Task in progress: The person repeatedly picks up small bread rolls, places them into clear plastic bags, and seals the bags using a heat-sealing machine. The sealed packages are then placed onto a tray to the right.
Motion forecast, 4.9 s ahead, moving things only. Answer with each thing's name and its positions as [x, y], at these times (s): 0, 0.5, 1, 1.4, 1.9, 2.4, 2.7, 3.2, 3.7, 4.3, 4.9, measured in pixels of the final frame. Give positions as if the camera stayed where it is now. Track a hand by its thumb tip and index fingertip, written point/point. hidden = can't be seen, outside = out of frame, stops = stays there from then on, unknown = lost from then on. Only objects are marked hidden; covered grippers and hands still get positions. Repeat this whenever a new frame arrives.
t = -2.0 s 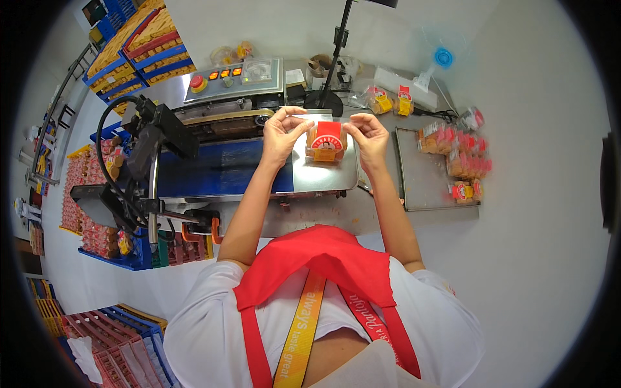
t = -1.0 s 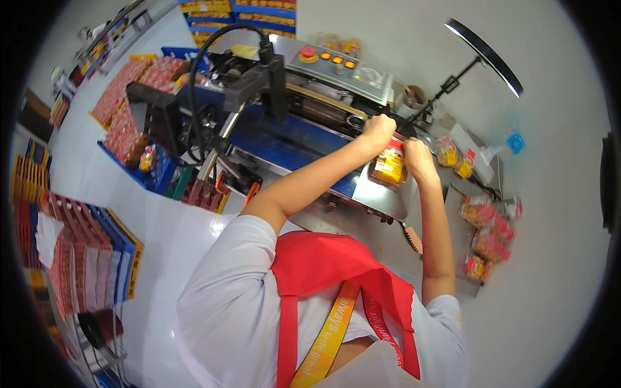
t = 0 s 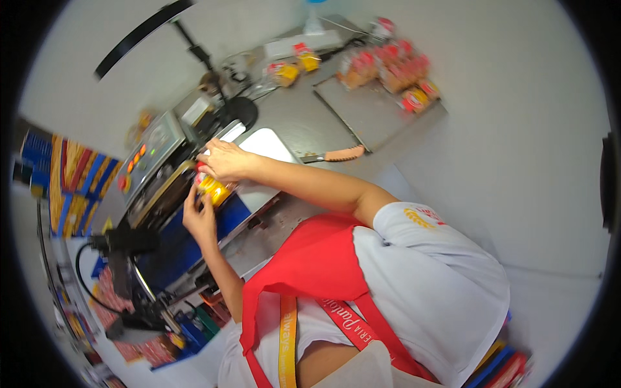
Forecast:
bread bag with red and yellow label: [213, 186] [187, 202] [177, 221] [177, 221] [177, 221] [177, 221] [177, 221] [177, 221] hidden hidden hidden
bread bag with red and yellow label: [414, 100] [418, 100] [329, 101] [235, 120] [236, 149] [235, 155] [236, 158] [239, 160] [238, 160] [236, 163] [241, 166]
left hand: [207, 196]/[195, 184] [190, 201]/[180, 191] [327, 134]/[305, 99] [211, 125]/[233, 109] [231, 155]/[221, 153] [218, 149]/[218, 148] [223, 155]/[222, 154] [225, 155]/[224, 155] [220, 147]/[221, 146] [222, 145]/[222, 144] [227, 150]/[225, 147]
right hand: [207, 172]/[207, 163] [407, 108]/[411, 101] [343, 76]/[341, 89] [296, 65]/[282, 68] [254, 143]/[258, 128] [246, 126]/[250, 125] [245, 132]/[248, 129] [251, 130]/[253, 131] [252, 129]/[251, 130] [260, 129]/[252, 132] [254, 130]/[255, 125]

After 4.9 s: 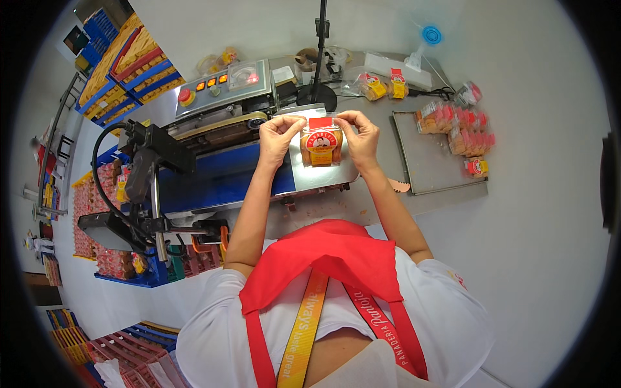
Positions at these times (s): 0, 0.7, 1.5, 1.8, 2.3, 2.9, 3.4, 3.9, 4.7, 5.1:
bread bag with red and yellow label: [321, 143] [309, 136] [290, 146] [284, 142] [258, 149] [159, 190] stops
bread bag with red and yellow label: [476, 168] [476, 168] [476, 168] [476, 168] [476, 167] [404, 136] [329, 117] [322, 134] [321, 140] [320, 139]
left hand: [303, 123]/[302, 120] [292, 116]/[290, 113] [283, 155]/[275, 129] [259, 158]/[251, 133] [234, 162]/[228, 144] [394, 153]/[396, 120] [312, 108]/[310, 91] [311, 132]/[301, 124] [303, 126]/[304, 123] [304, 124]/[304, 119]
right hand: [337, 120]/[340, 117] [320, 112]/[325, 108] [274, 133]/[282, 121] [304, 118]/[310, 109] [466, 169]/[471, 165] [430, 126]/[422, 130] [343, 126]/[368, 101] [332, 132]/[342, 123] [337, 125]/[337, 124] [338, 122]/[336, 121]

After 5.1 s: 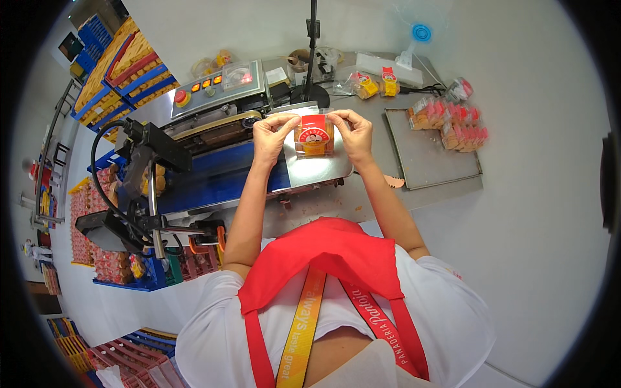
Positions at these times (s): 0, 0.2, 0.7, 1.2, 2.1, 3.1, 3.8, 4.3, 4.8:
bread bag with red and yellow label: [313, 135] [317, 137] [303, 139] [306, 134] [268, 141] [172, 178] stops
bread bag with red and yellow label: [418, 115] [418, 115] [418, 115] [418, 115] [418, 115] [322, 106] [309, 125] [310, 130] [307, 131]
left hand: [298, 122]/[298, 116] [300, 121]/[297, 106] [287, 115]/[283, 106] [283, 115]/[284, 112] [256, 164]/[251, 145] [315, 106]/[314, 94] [291, 121]/[289, 115] stops
right hand: [332, 118]/[329, 117] [334, 118]/[336, 113] [316, 110]/[329, 98] [307, 112]/[310, 108] [329, 99]/[333, 91] [340, 120]/[352, 86] [325, 119]/[326, 112] [323, 115]/[324, 114] [323, 114]/[322, 113]

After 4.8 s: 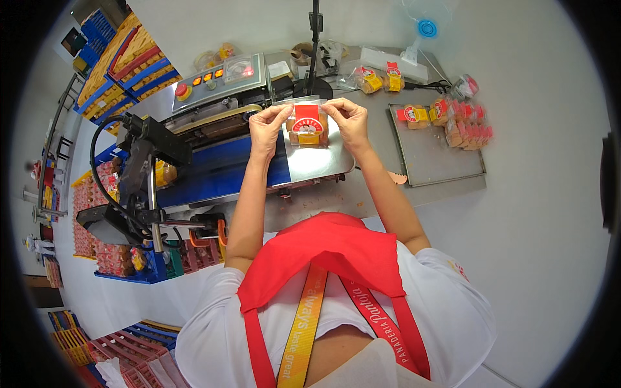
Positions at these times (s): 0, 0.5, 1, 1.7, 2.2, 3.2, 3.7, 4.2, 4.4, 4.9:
bread bag with red and yellow label: [308, 125] [305, 129] [303, 129] [275, 132] [164, 172] stops
bread bag with red and yellow label: [414, 116] [414, 116] [414, 116] [414, 116] [414, 116] [310, 111] [312, 125] [310, 130] [308, 128] [311, 134]
left hand: [290, 110]/[291, 107] [286, 110]/[280, 103] [283, 109]/[284, 105] [258, 153]/[250, 133] [262, 141]/[246, 114] [299, 118]/[288, 97] [293, 118]/[290, 116] [291, 116]/[292, 113] [291, 114]/[290, 110] [293, 120]/[289, 105]
right hand: [325, 108]/[324, 107] [313, 104]/[320, 98] [302, 113]/[306, 111] [317, 96]/[315, 92] [412, 105]/[414, 105] [326, 126]/[339, 107] [325, 114]/[326, 114] [333, 108]/[326, 109] [330, 112]/[322, 109] [326, 116]/[325, 114]

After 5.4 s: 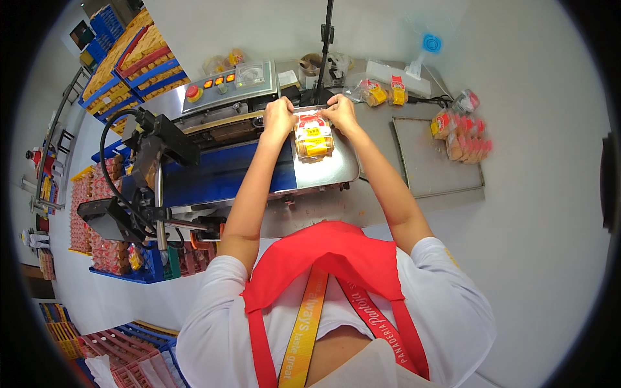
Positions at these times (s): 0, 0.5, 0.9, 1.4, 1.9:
bread bag with red and yellow label: [312, 136] [312, 143] [283, 150] [265, 145] [250, 150]
bread bag with red and yellow label: [441, 125] [441, 125] [441, 125] [445, 127] [394, 101]
left hand: [295, 116]/[289, 110] [292, 116]/[291, 113] [275, 155]/[268, 138] [250, 156]/[245, 140] [384, 122]/[376, 88]
right hand: [319, 113]/[328, 106] [301, 123]/[305, 119] [266, 134]/[275, 125] [448, 121]/[455, 120] [393, 81]/[396, 86]

